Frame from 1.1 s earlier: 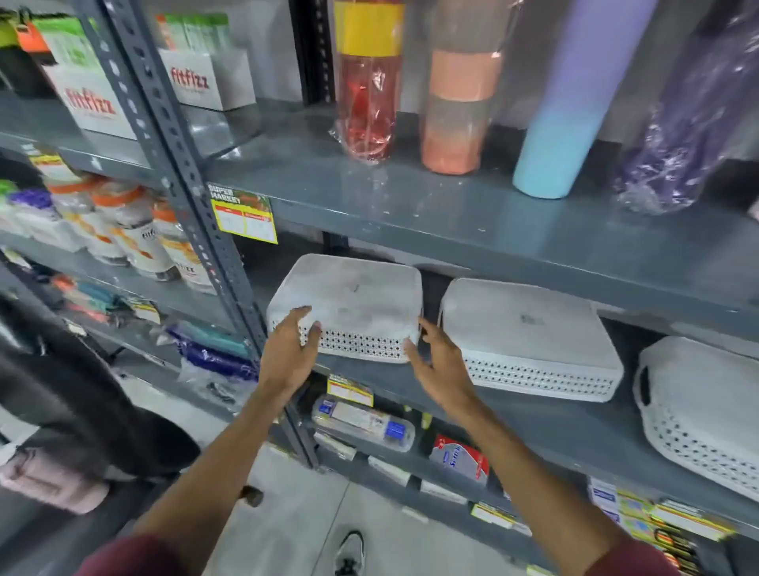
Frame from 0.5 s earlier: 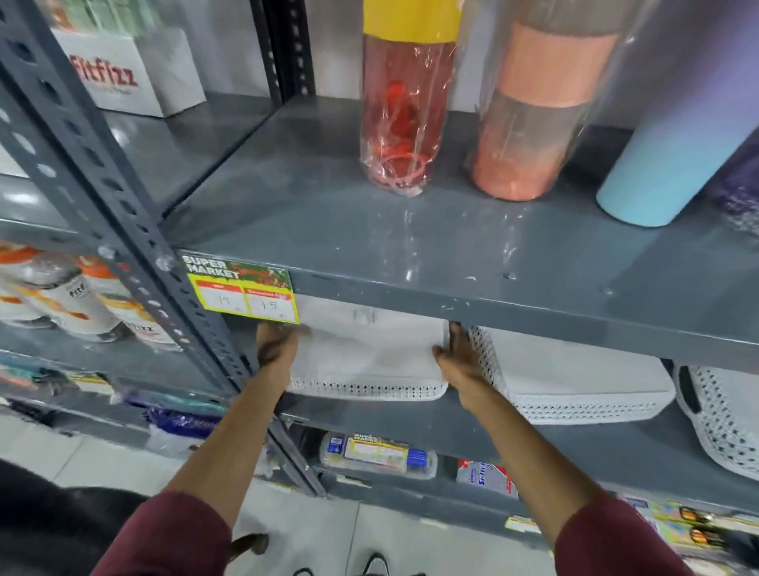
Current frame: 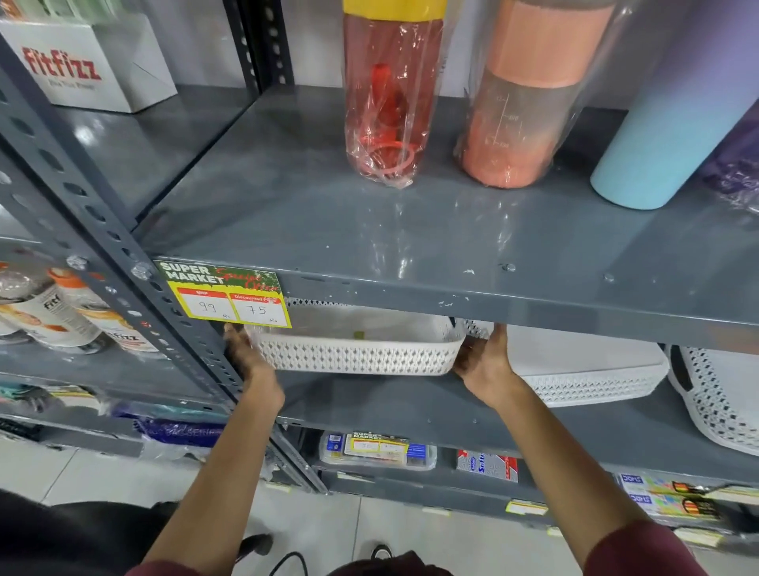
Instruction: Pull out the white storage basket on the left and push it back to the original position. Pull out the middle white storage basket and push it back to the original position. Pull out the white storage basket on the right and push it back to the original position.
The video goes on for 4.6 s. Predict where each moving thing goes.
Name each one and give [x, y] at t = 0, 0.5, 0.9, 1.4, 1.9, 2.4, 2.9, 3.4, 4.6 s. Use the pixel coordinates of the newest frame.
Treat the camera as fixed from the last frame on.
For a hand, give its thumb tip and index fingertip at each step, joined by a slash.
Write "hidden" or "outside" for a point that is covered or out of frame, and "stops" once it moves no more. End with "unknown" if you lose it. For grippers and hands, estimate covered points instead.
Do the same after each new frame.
white perforated storage basket: [574, 366] [574, 366] [569, 368] [568, 365] [599, 337] [596, 375] [632, 381] stops
white perforated storage basket: [723, 398] [723, 398] [723, 398] [723, 398] [723, 398] [723, 398] [732, 388] [718, 376] [730, 383]
left hand: [244, 320]/[258, 323] [271, 345]/[270, 334] [489, 331]/[494, 330] [515, 362]/[481, 339] [510, 320]/[517, 321] [500, 349]/[488, 339] [731, 380]/[715, 358] [737, 389]/[723, 363] [602, 330]/[601, 331]
right hand: [482, 316]/[447, 328] [447, 344]/[458, 339] [627, 326]/[623, 318] [629, 355]/[643, 337] [697, 367]/[658, 357] [706, 340]/[669, 335] outside outside outside

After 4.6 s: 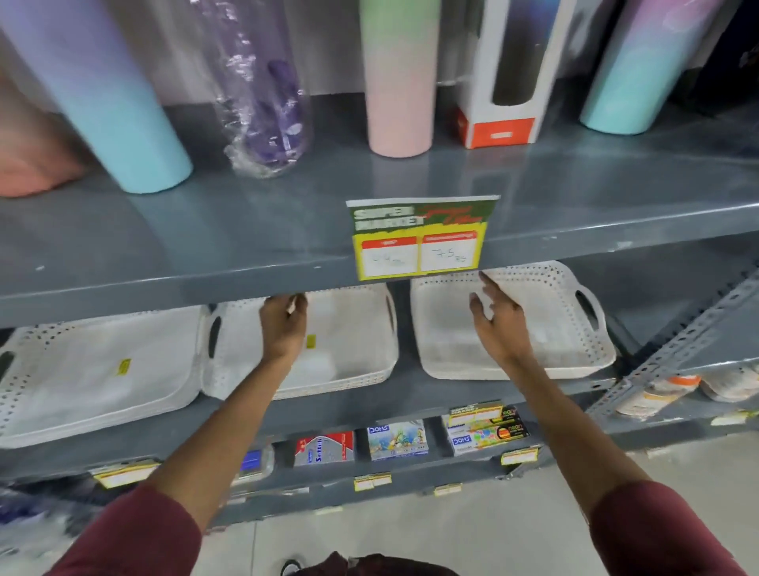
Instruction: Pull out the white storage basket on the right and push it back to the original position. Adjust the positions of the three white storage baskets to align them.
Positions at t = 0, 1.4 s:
white perforated storage basket: [308, 343] [288, 334]
left hand: [288, 303]/[296, 305] [199, 326]/[202, 325]
right hand: [463, 298]/[475, 277] [381, 302]/[380, 296]

